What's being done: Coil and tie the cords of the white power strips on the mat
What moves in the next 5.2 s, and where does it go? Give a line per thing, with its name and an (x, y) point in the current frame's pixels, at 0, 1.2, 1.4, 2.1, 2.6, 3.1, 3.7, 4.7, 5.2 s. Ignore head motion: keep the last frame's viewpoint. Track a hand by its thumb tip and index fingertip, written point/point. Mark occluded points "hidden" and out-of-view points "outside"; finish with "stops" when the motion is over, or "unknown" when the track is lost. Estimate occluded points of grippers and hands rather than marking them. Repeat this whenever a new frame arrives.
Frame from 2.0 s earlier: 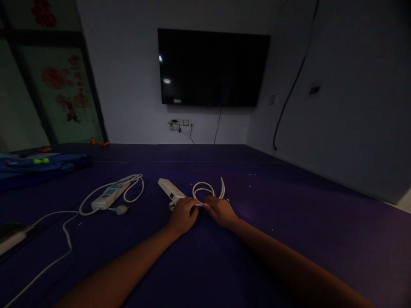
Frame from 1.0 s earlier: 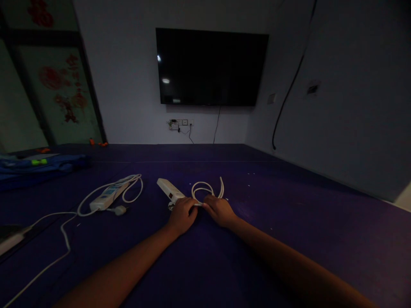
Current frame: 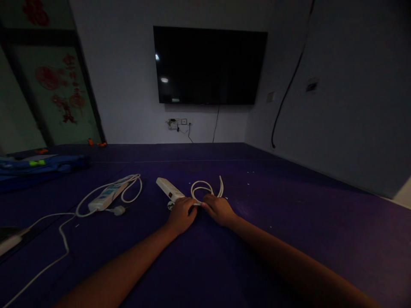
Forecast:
right hand: (201, 204)/(202, 207) (201, 204)/(202, 207) (201, 204)/(202, 207) (201, 204)/(202, 207) (201, 204)/(203, 207) (201, 204)/(202, 207) (203, 202)/(203, 207) (209, 196)/(215, 202) (208, 199)/(212, 204)

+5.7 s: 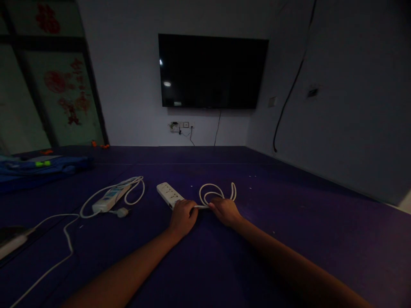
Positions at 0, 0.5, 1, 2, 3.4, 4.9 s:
left hand: (196, 208)/(198, 211) (197, 207)/(198, 212) (197, 208)/(199, 212) (198, 210)/(200, 211) (199, 213)/(202, 213) (206, 213)/(201, 219)
right hand: (209, 204)/(211, 209) (215, 195)/(220, 201) (213, 198)/(217, 203) (210, 199)/(210, 201) stops

